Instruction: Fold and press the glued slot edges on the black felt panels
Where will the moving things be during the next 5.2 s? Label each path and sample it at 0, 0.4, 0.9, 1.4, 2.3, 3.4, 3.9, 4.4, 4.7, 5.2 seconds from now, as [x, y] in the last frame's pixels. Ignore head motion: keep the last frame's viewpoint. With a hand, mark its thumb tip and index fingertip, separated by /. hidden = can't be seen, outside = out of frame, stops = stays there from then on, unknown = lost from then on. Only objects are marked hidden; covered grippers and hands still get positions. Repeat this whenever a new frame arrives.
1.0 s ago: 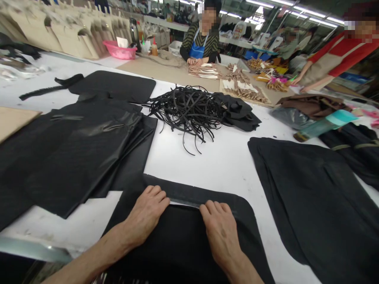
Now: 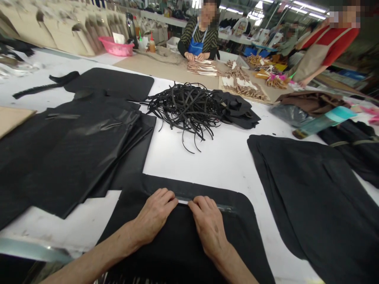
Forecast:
black felt panel with slot: [181, 241] [181, 238] [180, 236] [188, 235] [177, 240] [180, 236] [182, 235] [181, 232] stops
left hand: [173, 206]/[178, 205] [170, 209]/[179, 205] [160, 211]/[173, 205] [144, 210]/[159, 207] [145, 211]/[159, 202] [133, 201]/[147, 193] [151, 196]/[160, 194] [155, 193]/[161, 193] [155, 192]/[161, 191] [157, 188]/[158, 192]
right hand: [193, 208]/[188, 207] [192, 213]/[186, 205] [203, 217]/[195, 207] [237, 224]/[227, 213] [220, 219]/[211, 213] [164, 215]/[155, 203] [172, 200]/[167, 197] [171, 195]/[170, 197] [182, 197]/[179, 198] [203, 197]/[202, 203]

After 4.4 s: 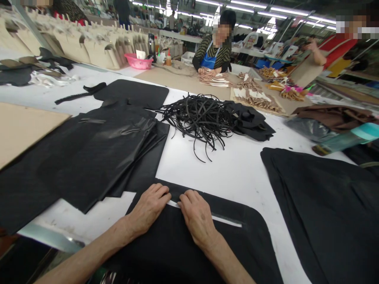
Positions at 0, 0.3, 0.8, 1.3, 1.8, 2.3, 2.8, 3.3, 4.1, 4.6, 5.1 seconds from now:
left hand: [166, 199]/[171, 199] [167, 198]/[172, 197] [169, 194]/[170, 199] [168, 191]/[169, 198] [172, 202]/[178, 203] [175, 214]/[194, 202] [160, 204]/[174, 196] [191, 216]/[203, 208] [193, 218]/[204, 207] [204, 217]/[223, 213] [207, 213]/[232, 215]
right hand: [182, 203]/[181, 204] [192, 205]/[189, 207] [214, 208]/[212, 215] [215, 206]/[213, 213] [216, 205]/[214, 212] [216, 204]/[214, 210] [217, 206]/[215, 212] [216, 206]/[213, 210] [236, 214]/[235, 219] [240, 212]/[234, 215] [252, 217]/[253, 221]

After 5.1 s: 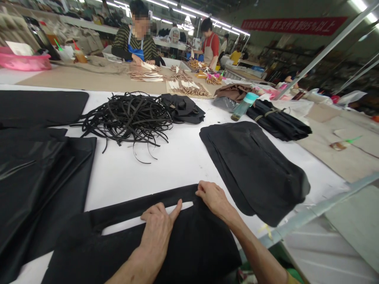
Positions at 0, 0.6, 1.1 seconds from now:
black felt panel with slot: [151, 248] [151, 252] [136, 265]
left hand: [157, 215]/[182, 201] [142, 230]/[155, 209] [110, 271]/[123, 240]
right hand: [198, 193]/[200, 195] [196, 198]/[198, 202] [139, 223]/[142, 231]

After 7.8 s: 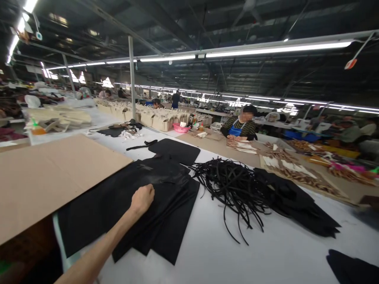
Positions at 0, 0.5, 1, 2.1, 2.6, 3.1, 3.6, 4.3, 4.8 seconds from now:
black felt panel with slot: [127, 197] [130, 194] [171, 282] outside outside outside outside outside outside
left hand: [155, 190]/[155, 194] [156, 189]/[157, 192] outside [215, 254]/[215, 253] [229, 261]/[227, 278] [196, 236]/[195, 244] [189, 243]/[183, 247] outside outside

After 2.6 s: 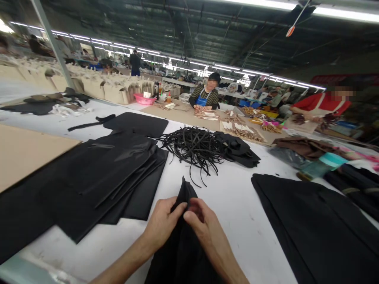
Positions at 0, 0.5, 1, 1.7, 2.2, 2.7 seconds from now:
black felt panel with slot: [184, 248] [190, 247] [195, 266] outside outside outside
left hand: [188, 203]/[187, 214] [161, 194]/[162, 201] [156, 202]/[152, 207] outside/[185, 272] outside [149, 269]/[156, 256]
right hand: [187, 209]/[189, 203] [222, 204]/[220, 215] [259, 229]/[264, 246] outside/[203, 283] outside unknown

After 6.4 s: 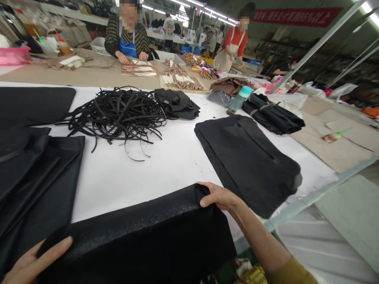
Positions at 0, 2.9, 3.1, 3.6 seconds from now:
black felt panel with slot: [142, 248] [129, 264] [129, 266] [131, 259]
right hand: [203, 208]/[190, 191] [186, 202]/[184, 188] [189, 205]/[187, 192] [183, 194]/[184, 189]

